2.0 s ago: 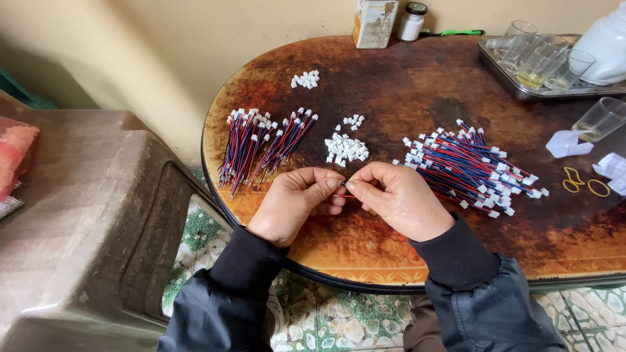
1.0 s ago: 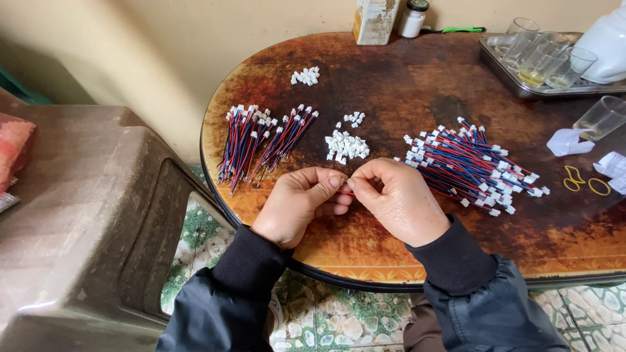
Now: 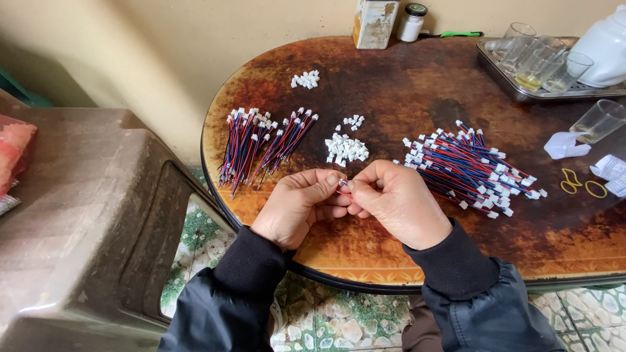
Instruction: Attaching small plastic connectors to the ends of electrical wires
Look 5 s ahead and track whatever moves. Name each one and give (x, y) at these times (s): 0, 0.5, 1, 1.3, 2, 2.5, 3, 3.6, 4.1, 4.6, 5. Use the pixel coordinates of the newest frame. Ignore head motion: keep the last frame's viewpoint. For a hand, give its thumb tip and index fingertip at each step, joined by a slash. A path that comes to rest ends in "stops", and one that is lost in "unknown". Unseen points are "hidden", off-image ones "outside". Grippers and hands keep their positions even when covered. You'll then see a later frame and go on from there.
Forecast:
red and blue wire pair: (348, 190) (351, 193) (350, 193) (349, 180) (348, 179) (343, 183) (345, 177) (350, 177) (351, 179) (348, 181) (344, 179)
left hand: (338, 177)/(347, 181) (343, 180)/(348, 184) (340, 174)/(345, 179) (339, 176)/(344, 178) (336, 170)/(340, 173) (331, 170)/(335, 167) stops
right hand: (348, 186)/(350, 193) (354, 189)/(355, 195) (351, 181)/(348, 186) (353, 184)/(355, 189) (354, 184)/(348, 173) (345, 187)/(345, 183) (350, 183)/(354, 180) (356, 172)/(359, 180) (357, 175)/(361, 183) (354, 176)/(360, 184) (348, 177)/(355, 184)

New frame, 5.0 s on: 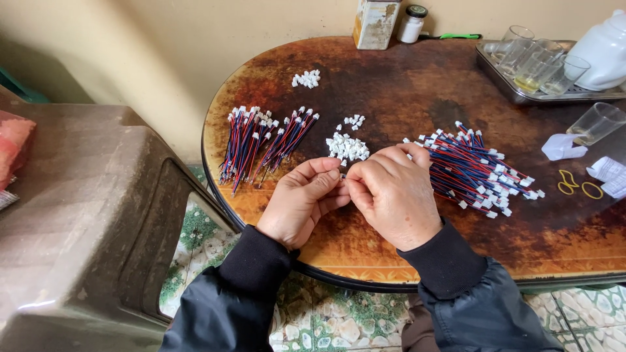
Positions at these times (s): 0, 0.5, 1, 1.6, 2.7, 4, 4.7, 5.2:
red and blue wire pair: (345, 177) (345, 175) (383, 145) hidden hidden hidden hidden hidden
small white plastic connector: (342, 176) (358, 161) (373, 146) hidden hidden hidden hidden hidden
red and blue wire pair: hidden hidden hidden hidden hidden (344, 163) (368, 170) (348, 181)
left hand: (335, 171)/(337, 165) (338, 171)/(337, 158) (308, 152)/(307, 142) (277, 150)/(276, 154) (279, 151)/(272, 157) (350, 170)/(350, 158) (327, 176)/(331, 180) (341, 178)/(344, 179)
right hand: (349, 175)/(356, 182) (351, 176)/(349, 173) (389, 152)/(388, 152) (334, 122)/(329, 121) (318, 120)/(318, 125) (356, 163)/(357, 159) (408, 163)/(410, 148) (356, 179)/(350, 182)

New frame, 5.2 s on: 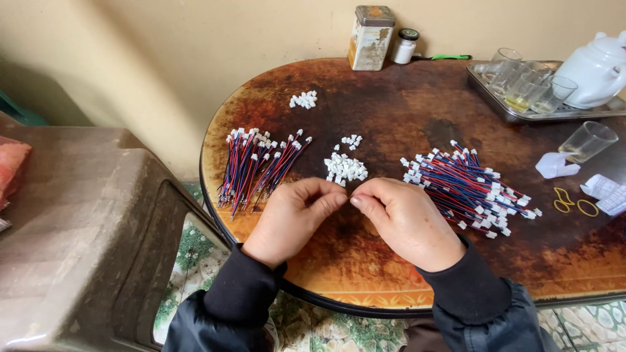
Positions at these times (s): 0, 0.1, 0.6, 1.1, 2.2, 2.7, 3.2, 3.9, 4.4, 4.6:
red and blue wire pair: (349, 197) (347, 194) (346, 192) (346, 192) (366, 200) (372, 204) (367, 203) (357, 206) stops
left hand: (342, 194)/(345, 195) (331, 187)/(336, 187) (338, 190)/(340, 193) (336, 187)/(341, 196) (315, 174)/(317, 170) (330, 179)/(330, 176) (328, 170)/(336, 164) (332, 186)/(341, 183) (334, 184)/(343, 184) (336, 187)/(343, 188)
right hand: (357, 195)/(351, 198) (360, 192)/(355, 194) (357, 190)/(352, 191) (353, 192)/(350, 193) (371, 190)/(368, 191) (375, 193)/(371, 192) (371, 196)/(368, 193) (358, 194)/(355, 198) stops

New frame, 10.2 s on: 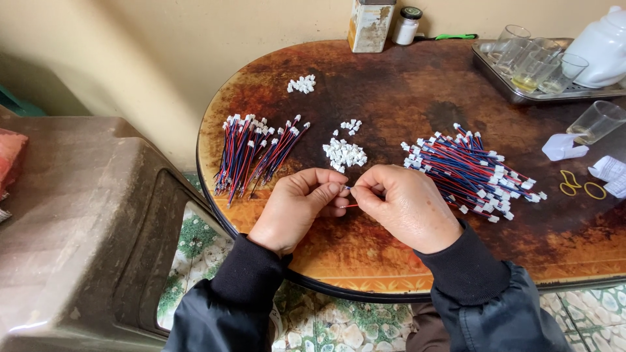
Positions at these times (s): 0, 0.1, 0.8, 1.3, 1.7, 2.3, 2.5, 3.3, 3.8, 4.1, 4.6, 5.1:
red and blue wire pair: (353, 199) (354, 200) (350, 202) (351, 202) (347, 196) (353, 198) (350, 197) (349, 191) (348, 191) (341, 187) (342, 183) (346, 183)
left hand: (338, 184)/(346, 182) (340, 182)/(347, 182) (336, 182)/(344, 182) (336, 184)/(344, 183) (338, 183)/(343, 182) (342, 186)/(350, 186) (340, 184)/(348, 186) (339, 183)/(346, 186) (342, 183)/(348, 186) (331, 177)/(341, 182) (332, 173)/(337, 172) (331, 175)/(336, 170)
right hand: (358, 188)/(358, 195) (359, 187)/(358, 194) (351, 190)/(352, 194) (351, 188)/(349, 194) (352, 188)/(347, 194) (358, 188)/(358, 194) (355, 188)/(356, 194) (357, 188)/(357, 195) (355, 189)/(354, 196) (342, 193)/(341, 189) (341, 195)/(346, 197) (352, 179)/(358, 190)

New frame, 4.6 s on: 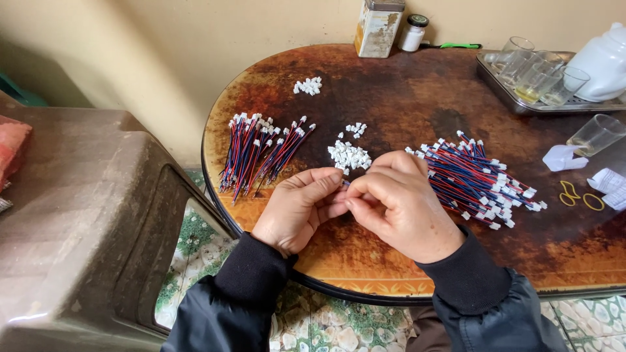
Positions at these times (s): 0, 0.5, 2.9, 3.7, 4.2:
red and blue wire pair: hidden hidden (348, 154) (376, 167) (355, 190)
left hand: (338, 175)/(343, 175) (337, 177)/(341, 172) (354, 159)/(344, 158) (348, 175)/(354, 178) (350, 193)/(353, 194)
right hand: (348, 198)/(352, 199) (359, 182)/(365, 193) (376, 141)/(371, 136) (407, 157)/(392, 154) (360, 190)/(355, 184)

